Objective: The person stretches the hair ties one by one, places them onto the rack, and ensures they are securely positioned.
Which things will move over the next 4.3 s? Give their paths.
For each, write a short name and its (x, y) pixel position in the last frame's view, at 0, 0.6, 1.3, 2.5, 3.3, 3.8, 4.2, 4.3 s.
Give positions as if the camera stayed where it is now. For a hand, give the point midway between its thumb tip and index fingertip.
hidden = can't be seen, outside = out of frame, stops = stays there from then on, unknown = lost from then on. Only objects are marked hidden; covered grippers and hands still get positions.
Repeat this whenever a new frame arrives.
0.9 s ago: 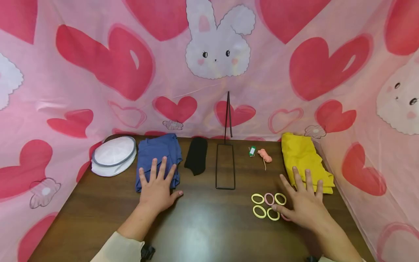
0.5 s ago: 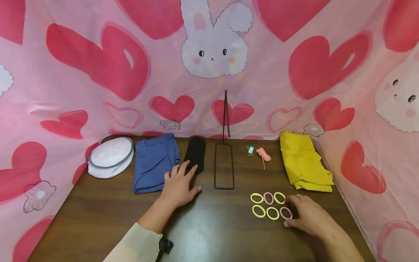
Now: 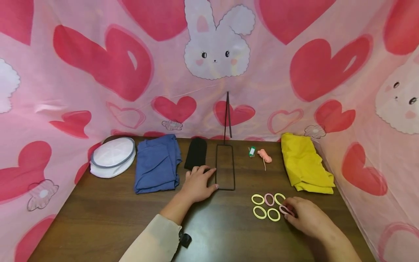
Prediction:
pink hair tie: (287, 211) (269, 191) (247, 157) (235, 135) (231, 114) (230, 104) (230, 100) (230, 99)
right hand: (285, 214) (270, 194) (245, 161) (233, 136) (230, 115) (229, 104) (229, 99) (230, 99)

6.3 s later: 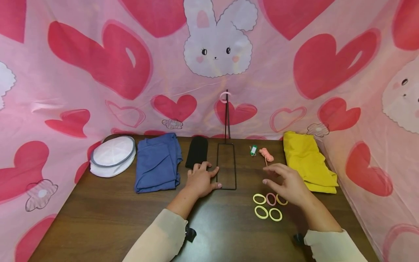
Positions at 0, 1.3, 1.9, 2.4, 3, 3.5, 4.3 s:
pink hair tie: (271, 199) (272, 198) (268, 191) (257, 178) (242, 161) (237, 147) (231, 130)
right hand: (266, 178) (271, 199) (267, 190) (257, 178) (243, 162) (237, 148) (232, 133)

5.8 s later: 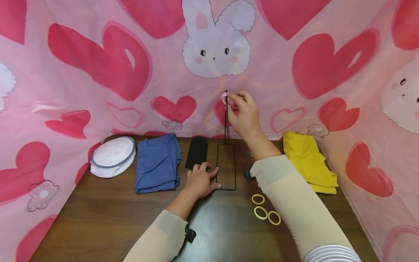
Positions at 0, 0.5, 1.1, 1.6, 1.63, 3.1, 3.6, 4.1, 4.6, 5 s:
yellow hair tie: (258, 199) (258, 199) (258, 199) (258, 199) (258, 199) (256, 197) (253, 194) (249, 186) (242, 174) (238, 163)
right hand: (227, 98) (233, 115) (247, 141) (254, 165) (254, 166) (258, 197) (255, 194) (250, 188) (245, 177) (241, 166)

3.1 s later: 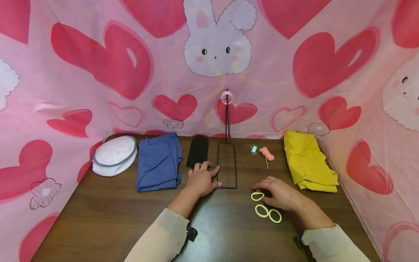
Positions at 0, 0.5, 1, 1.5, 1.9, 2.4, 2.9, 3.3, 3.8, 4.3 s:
yellow hair tie: (257, 196) (254, 193) (250, 184) (243, 173) (239, 161) (235, 152) (233, 139) (235, 134) (233, 120) (230, 109)
right hand: (258, 196) (256, 192) (251, 186) (246, 175) (242, 164) (239, 153) (238, 140) (238, 135) (236, 120) (232, 110)

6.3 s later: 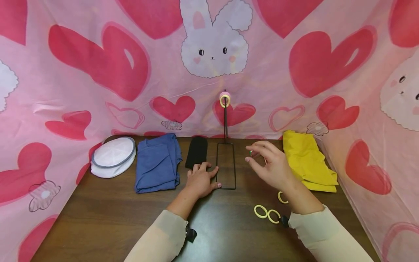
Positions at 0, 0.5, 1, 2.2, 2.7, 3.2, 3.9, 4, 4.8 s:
yellow hair tie: (261, 212) (261, 212) (261, 212) (260, 208) (255, 197) (247, 180) (236, 161) (236, 159) (232, 140)
right hand: (248, 155) (250, 180) (253, 202) (257, 210) (252, 199) (244, 184) (232, 164) (232, 161) (228, 141)

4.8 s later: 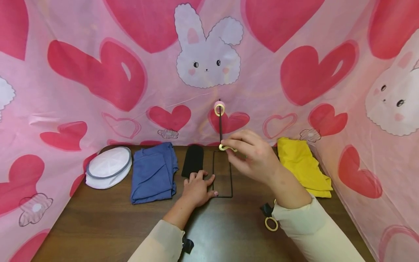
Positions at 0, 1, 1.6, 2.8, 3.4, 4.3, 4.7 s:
yellow hair tie: (227, 148) (226, 133) (224, 122) (221, 111) stops
right hand: (224, 149) (223, 134) (222, 122) (223, 113) (231, 129) (249, 161) (257, 175)

